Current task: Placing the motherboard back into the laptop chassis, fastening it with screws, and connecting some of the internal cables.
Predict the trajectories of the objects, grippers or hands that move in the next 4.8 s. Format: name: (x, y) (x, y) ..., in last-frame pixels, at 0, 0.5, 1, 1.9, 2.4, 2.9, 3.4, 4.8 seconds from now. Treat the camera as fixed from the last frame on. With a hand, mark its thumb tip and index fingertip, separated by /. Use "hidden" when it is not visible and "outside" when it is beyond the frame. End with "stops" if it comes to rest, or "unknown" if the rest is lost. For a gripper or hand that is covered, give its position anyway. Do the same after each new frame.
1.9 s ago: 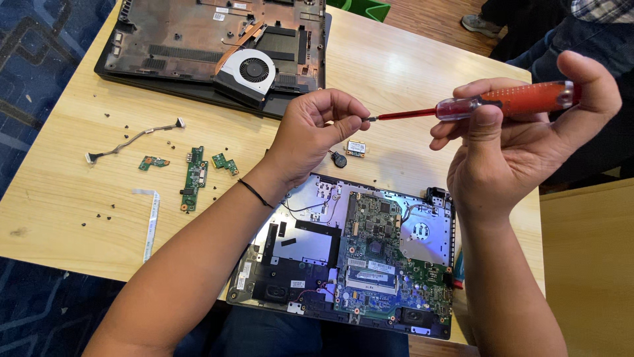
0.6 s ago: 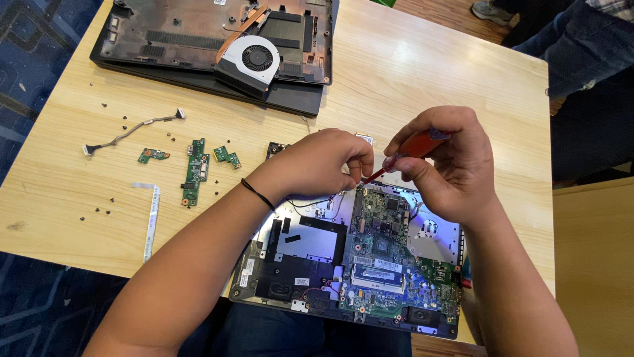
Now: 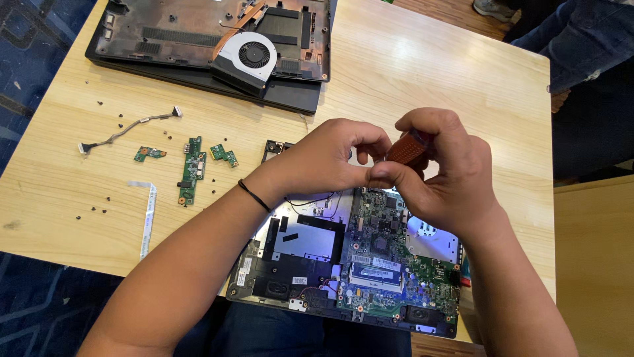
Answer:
red-handled screwdriver: (402, 153) (401, 155) (396, 160) (399, 155) (395, 157) (393, 153) (392, 154) (393, 166)
left hand: (392, 183)/(387, 170) (384, 180)/(383, 162) (395, 184)/(385, 168) (398, 179)/(396, 162) (391, 179)/(382, 162) (388, 174)/(386, 157) (382, 174)/(397, 155) (396, 183)/(376, 163)
right hand: (372, 170)/(407, 130) (397, 155)/(391, 137) (388, 165)/(388, 144) (379, 168)/(386, 140) (365, 182)/(395, 142) (374, 174)/(387, 143) (376, 171)/(383, 133) (381, 162)/(378, 166)

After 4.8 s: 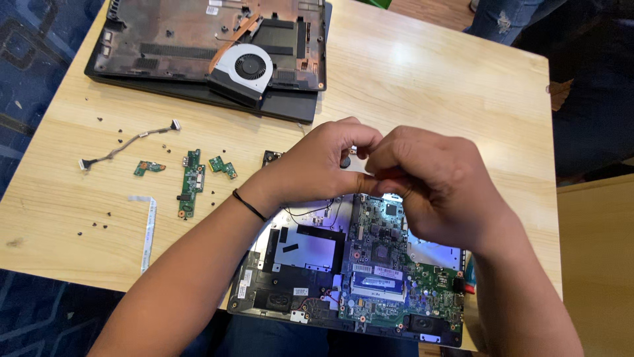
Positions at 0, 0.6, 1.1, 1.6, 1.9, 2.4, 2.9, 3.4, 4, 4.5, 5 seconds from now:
red-handled screwdriver: (388, 176) (396, 172) (407, 152) (502, 139) (498, 151) (493, 174) (493, 174) (493, 181) (489, 186) (488, 188) (493, 180)
small black screw: hidden hidden hidden hidden (370, 149) (387, 150) (388, 154) stops
left hand: (393, 192)/(373, 172) (300, 126)/(303, 132) (303, 134)/(310, 137) (349, 147)/(351, 147) (372, 148)/(363, 134) (385, 148)/(381, 147) (388, 151)/(385, 150) (386, 147)/(385, 152) (388, 142)/(385, 150) (388, 143)/(385, 151) (388, 151)/(388, 151)
right hand: (376, 172)/(373, 177) (386, 171)/(390, 171) (393, 166)/(397, 131) (536, 127)/(558, 124) (528, 144)/(567, 141) (517, 189)/(571, 171) (513, 188)/(571, 171) (514, 197)/(579, 185) (504, 201)/(580, 194) (502, 203)/(579, 201) (512, 191)/(583, 178)

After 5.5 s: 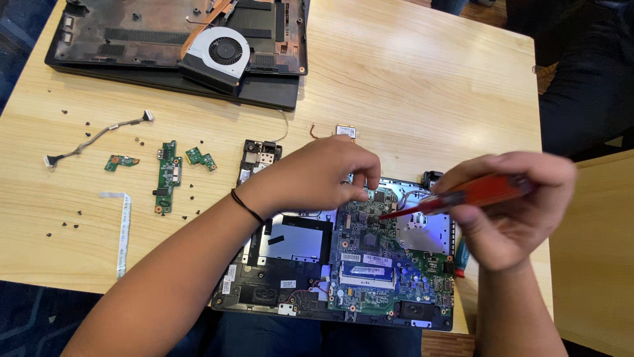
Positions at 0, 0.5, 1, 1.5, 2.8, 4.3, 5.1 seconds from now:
red-handled screwdriver: (451, 199) (407, 221) (401, 226) (398, 232) (392, 230) (380, 241) (380, 252)
small black screw: (380, 217) (355, 238) (346, 242) (342, 243) hidden hidden hidden
left hand: (366, 198)/(367, 193) (348, 203)/(355, 198) (349, 205)/(355, 197) (381, 245)/(384, 225) (375, 263)/(389, 229) (364, 265)/(375, 236) (285, 107)/(286, 109)
right hand: (458, 208)/(502, 167) (410, 239)/(436, 196) (404, 246)/(425, 201) (437, 261)/(420, 208) (375, 251)/(394, 209) (367, 265)/(375, 242) (400, 265)/(387, 251)

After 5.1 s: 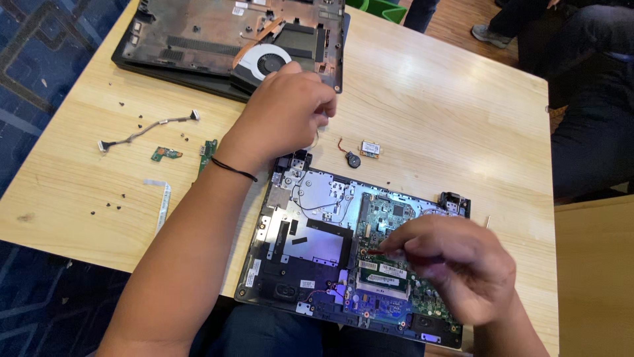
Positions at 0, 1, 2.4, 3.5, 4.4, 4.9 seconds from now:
red-handled screwdriver: (408, 253) (411, 260) (486, 169) (507, 168) (520, 169) (520, 170)
left hand: (319, 119)/(321, 121) (389, 262)/(395, 257) (237, 143)/(231, 148) (416, 141)/(410, 148) (417, 144)/(413, 147) (415, 149)/(411, 152)
right hand: (427, 265)/(415, 252) (434, 277)/(412, 282) (519, 140)/(522, 137) (536, 162)/(582, 153) (552, 164)/(595, 163) (551, 166)/(597, 167)

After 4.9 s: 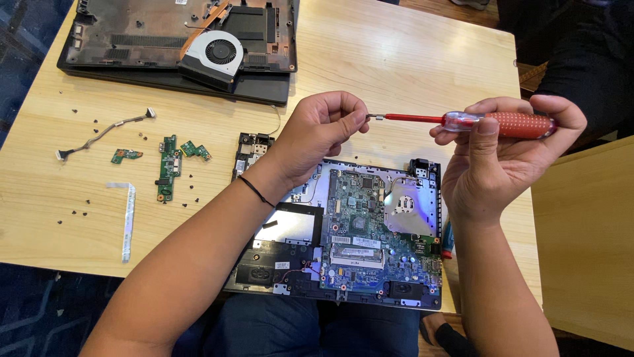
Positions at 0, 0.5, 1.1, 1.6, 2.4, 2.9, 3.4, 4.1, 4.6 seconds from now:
red-handled screwdriver: (463, 122) (463, 127) (495, 122) (500, 147) (475, 225) (463, 220) (458, 221) (456, 206) (441, 215)
small black screw: (369, 116) (368, 125) (394, 131) (416, 171) (399, 238) (391, 233) (389, 235) hidden hidden
left hand: (366, 117)/(363, 121) (367, 121)/(364, 125) (349, 92)/(358, 104) (353, 146)/(362, 148) (365, 190)/(374, 183) (365, 189)/(372, 182) (368, 191)/(375, 184) (442, 252)/(446, 235) (452, 244)/(434, 223)
right hand: (488, 113)/(534, 108) (489, 122)/(540, 110) (534, 106)/(587, 95) (520, 139)/(593, 92) (486, 227)/(539, 190) (473, 218)/(525, 183) (460, 216)/(515, 181) (434, 194)/(484, 214) (423, 225)/(461, 216)

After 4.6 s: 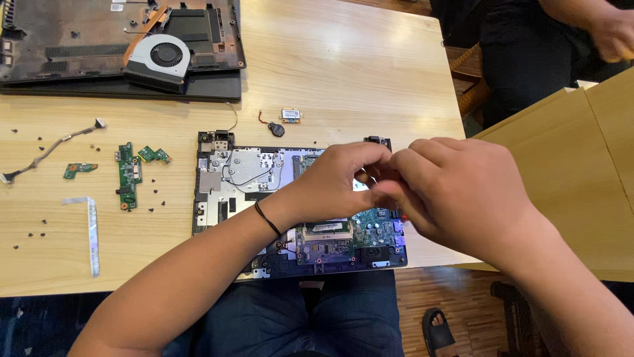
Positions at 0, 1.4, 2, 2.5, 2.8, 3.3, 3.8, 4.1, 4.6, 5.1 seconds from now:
left hand: (402, 196)/(386, 184) (390, 198)/(384, 185) (384, 188)/(383, 180) (385, 195)/(389, 182) (383, 197)/(384, 193) (383, 194)/(388, 186) (383, 196)/(383, 177) (384, 204)/(383, 188) (386, 203)/(380, 182) (170, 172)/(171, 170)
right hand: (376, 185)/(407, 173) (377, 189)/(394, 169) (433, 195)/(377, 173) (435, 197)/(386, 189) (376, 208)/(395, 178) (396, 211)/(374, 179) (422, 198)/(380, 177) (414, 206)/(380, 174) (398, 204)/(377, 178) (399, 196)/(387, 176)

